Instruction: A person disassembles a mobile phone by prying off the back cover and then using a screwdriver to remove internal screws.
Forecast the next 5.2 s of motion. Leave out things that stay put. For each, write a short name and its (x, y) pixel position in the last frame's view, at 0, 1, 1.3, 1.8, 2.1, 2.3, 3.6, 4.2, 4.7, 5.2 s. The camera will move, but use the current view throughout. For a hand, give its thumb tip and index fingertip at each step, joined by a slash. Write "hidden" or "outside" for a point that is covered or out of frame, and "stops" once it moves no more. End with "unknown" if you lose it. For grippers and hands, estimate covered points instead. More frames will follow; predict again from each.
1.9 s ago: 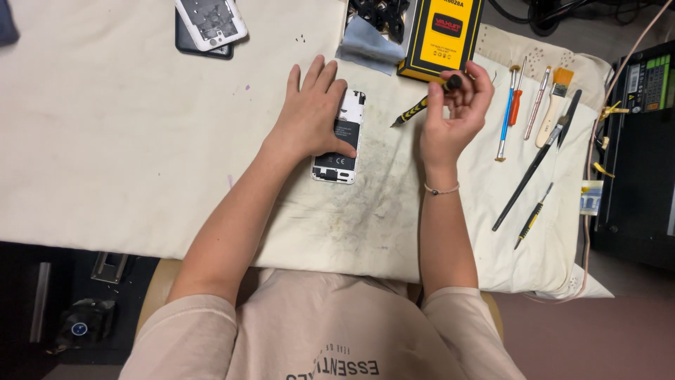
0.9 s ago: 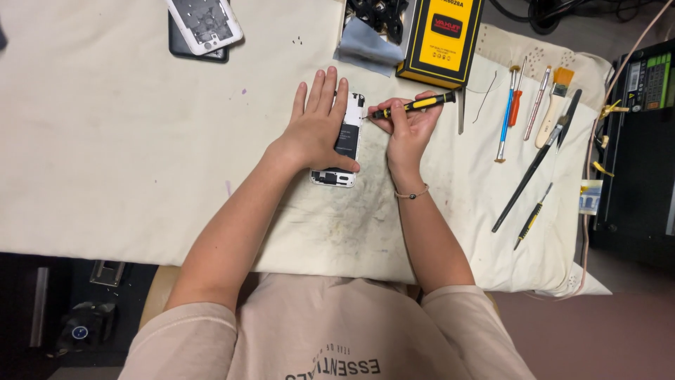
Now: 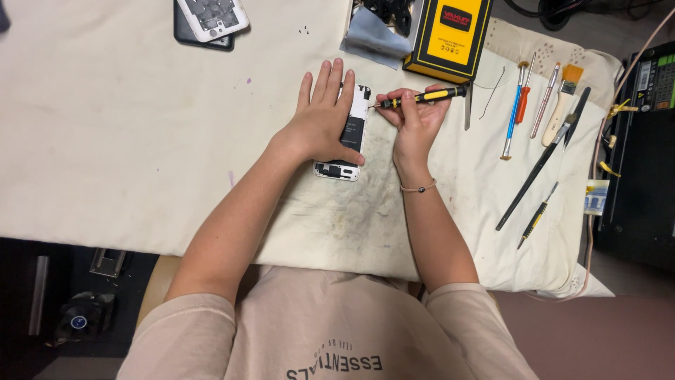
black and yellow precision screwdriver: (421, 98) (427, 98) (430, 96) (427, 96) (424, 97) (424, 97) (385, 116) (373, 122) (354, 146) (347, 130)
white phone with exposed black battery: (343, 133) (343, 133) (343, 133) (344, 128) (348, 119) (351, 113) (352, 101) stops
left hand: (365, 165)/(351, 72) (302, 31)/(304, 25) (300, 28)/(303, 17) (319, 182)/(323, 87) (325, 170)/(328, 91) (327, 161)/(335, 98) (324, 151)/(334, 94) (325, 150)/(334, 95) (362, 145)/(377, 129) (358, 128)/(358, 123)
right hand: (408, 89)/(425, 93) (416, 89)/(433, 94) (418, 87)/(433, 91) (415, 88)/(415, 83) (415, 88)/(411, 88) (403, 92)/(411, 89) (360, 124)/(361, 121) (351, 128)/(352, 127) (338, 148)/(353, 147) (338, 133)/(349, 136)

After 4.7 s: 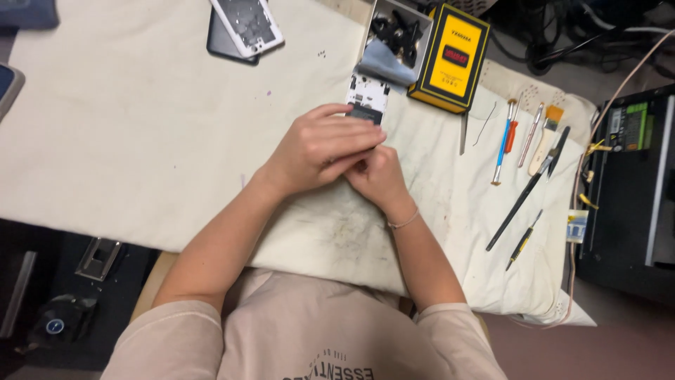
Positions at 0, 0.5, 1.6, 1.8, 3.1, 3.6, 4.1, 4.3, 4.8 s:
black and yellow precision screwdriver: (361, 156) (355, 141) hidden hidden (356, 157) (356, 155) (358, 155) (360, 162) (363, 152)
left hand: (371, 153)/(385, 139) (367, 138)/(369, 133) (364, 154)/(366, 154) (362, 157)/(360, 155) (357, 160)/(359, 159) (352, 156)/(351, 157) (356, 159)/(361, 155) (360, 163)/(368, 159) (360, 151)/(365, 149)
right hand: (343, 160)/(357, 160) (345, 145)/(355, 148) (357, 147)/(339, 140) (349, 156)/(335, 150) (330, 158)/(345, 141) (340, 158)/(349, 137) (346, 158)/(351, 149) (343, 166)/(338, 158) (342, 159)/(359, 137)

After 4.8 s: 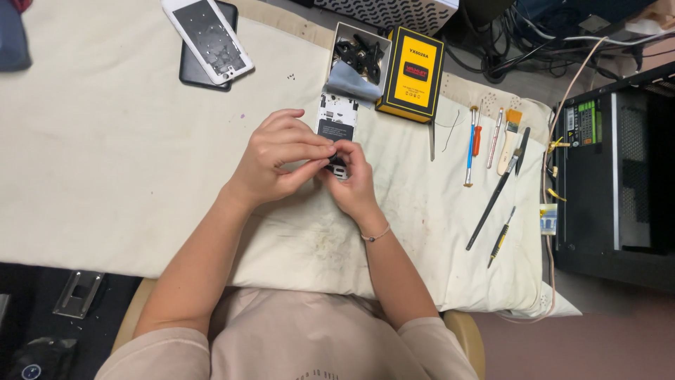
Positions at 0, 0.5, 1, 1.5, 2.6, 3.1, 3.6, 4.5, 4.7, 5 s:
black and yellow precision screwdriver: (334, 158) (324, 151) (330, 148) (339, 136) (371, 131) (376, 147) (374, 146) (356, 140) (355, 145) (351, 142)
left hand: (329, 157)/(333, 154) (327, 140)/(333, 136) (328, 141)/(335, 136) (298, 112)/(304, 90) (313, 140)/(312, 138) (286, 70)/(294, 73) (282, 88)/(303, 79) (362, 147)/(363, 137) (360, 153)/(362, 140) (353, 142)/(356, 137)
right hand: (317, 168)/(332, 146) (324, 161)/(319, 152) (311, 166)/(322, 154) (332, 148)/(325, 141) (356, 135)/(361, 125) (360, 154)/(361, 152) (359, 150)/(360, 150) (337, 149)/(348, 140) (338, 149)/(349, 152) (346, 152)/(350, 132)

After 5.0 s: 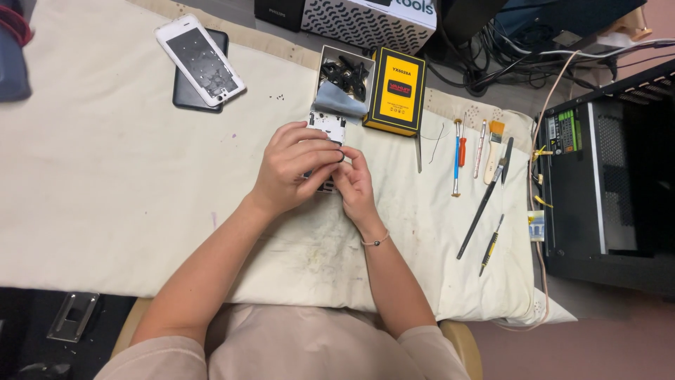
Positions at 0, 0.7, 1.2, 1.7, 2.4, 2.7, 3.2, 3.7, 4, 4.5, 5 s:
black and yellow precision screwdriver: (339, 161) (344, 174) (338, 175) (340, 176) (335, 168) (342, 168) (339, 165) (347, 155) (351, 148) (352, 148) (358, 144)
left hand: (340, 162)/(342, 157) (346, 177)/(344, 178) (339, 177)/(337, 178) (339, 178)/(344, 177) (332, 169)/(336, 165) (325, 175)/(347, 163) (309, 177)/(347, 159) (321, 159)/(298, 95) (314, 166)/(318, 153) (314, 187)/(319, 160) (320, 188)/(325, 163)
right hand: (336, 171)/(339, 151) (339, 175)/(340, 164) (330, 180)/(332, 166) (344, 184)/(333, 168) (334, 167)/(320, 169) (328, 177)/(331, 170) (339, 168)/(333, 151) (338, 166)/(332, 158) (343, 159)/(340, 152) (342, 158)/(340, 152) (347, 155)/(344, 151)

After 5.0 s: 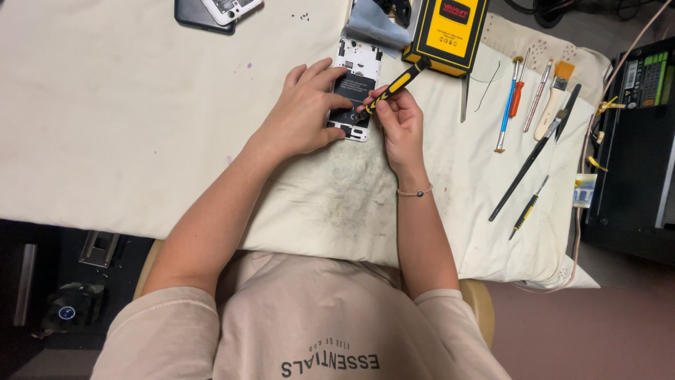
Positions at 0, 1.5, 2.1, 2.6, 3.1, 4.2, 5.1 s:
black and yellow precision screwdriver: (393, 88) (409, 113) hidden hidden hidden hidden (406, 122)
left hand: (344, 138)/(352, 108) (326, 61)/(332, 52) (411, 141)/(417, 134) (409, 123)/(401, 125) (414, 140)/(409, 141) (407, 150)/(409, 148) (408, 121)/(407, 125)
right hand: (380, 101)/(376, 95) (395, 118)/(406, 109) (373, 125)/(389, 115) (374, 126)/(374, 130) (402, 128)/(383, 127) (390, 133)/(386, 134) (392, 140)/(388, 114)

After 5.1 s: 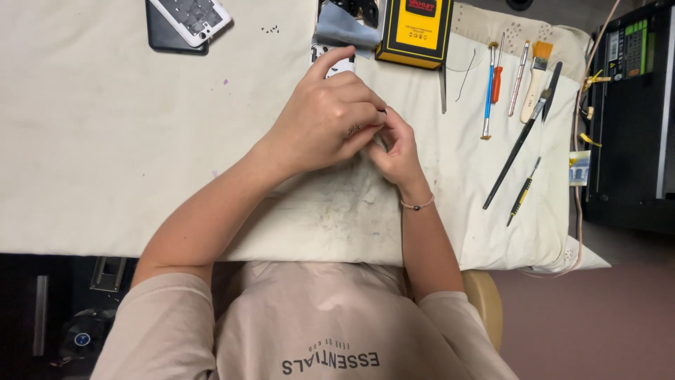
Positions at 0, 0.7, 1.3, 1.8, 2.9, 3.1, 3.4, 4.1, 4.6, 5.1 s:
black and yellow precision screwdriver: (378, 119) (380, 112) (381, 106) (382, 105) (383, 105) (374, 114) (366, 132) (372, 110) (381, 104) (379, 104)
left hand: (376, 119)/(375, 122) (372, 120)/(376, 122) (310, 121)/(320, 103) (309, 116)/(320, 103) (309, 116)/(320, 102) (311, 117)/(320, 102) (356, 133)/(390, 124) (365, 113)/(385, 92) (321, 112)/(341, 97) (318, 139)/(338, 90)
right hand: (370, 138)/(361, 113) (346, 142)/(351, 116) (360, 120)/(362, 114) (360, 120)/(362, 115) (361, 119)/(364, 114) (354, 128)/(355, 122) (351, 133)/(346, 133) (364, 124)/(357, 122) (367, 115)/(368, 111) (363, 116)/(364, 113)

